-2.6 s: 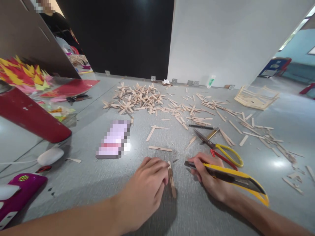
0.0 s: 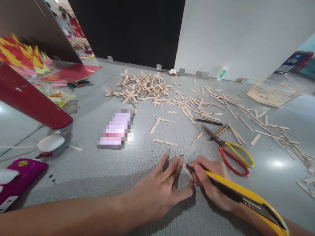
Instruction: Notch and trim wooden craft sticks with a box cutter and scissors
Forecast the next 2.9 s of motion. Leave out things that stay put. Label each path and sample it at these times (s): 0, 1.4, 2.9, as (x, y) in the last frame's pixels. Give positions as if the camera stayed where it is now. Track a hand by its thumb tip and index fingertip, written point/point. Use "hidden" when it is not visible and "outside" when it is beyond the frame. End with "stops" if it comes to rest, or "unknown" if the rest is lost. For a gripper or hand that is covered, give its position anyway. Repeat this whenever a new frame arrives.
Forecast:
right hand: (193, 164)/(193, 178) (190, 165)/(199, 181) (188, 164)/(197, 178)

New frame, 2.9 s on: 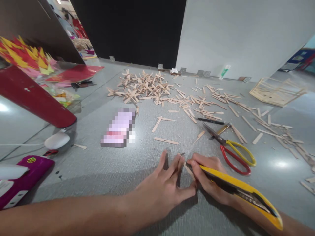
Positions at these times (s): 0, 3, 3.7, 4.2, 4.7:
yellow box cutter: (236, 187) (295, 177) stops
scissors with red and yellow handles: (227, 146) (225, 148) outside (269, 195) (242, 196)
notched wooden craft stick: (189, 171) (217, 141) (247, 122) (239, 162) (243, 173)
left hand: (178, 192)/(196, 181) (203, 141)/(202, 149) (227, 128)/(211, 148) (228, 161)/(216, 186) (230, 174)/(217, 195)
right hand: (189, 162)/(198, 176) (236, 161)/(227, 159) (299, 180)/(233, 185) unknown

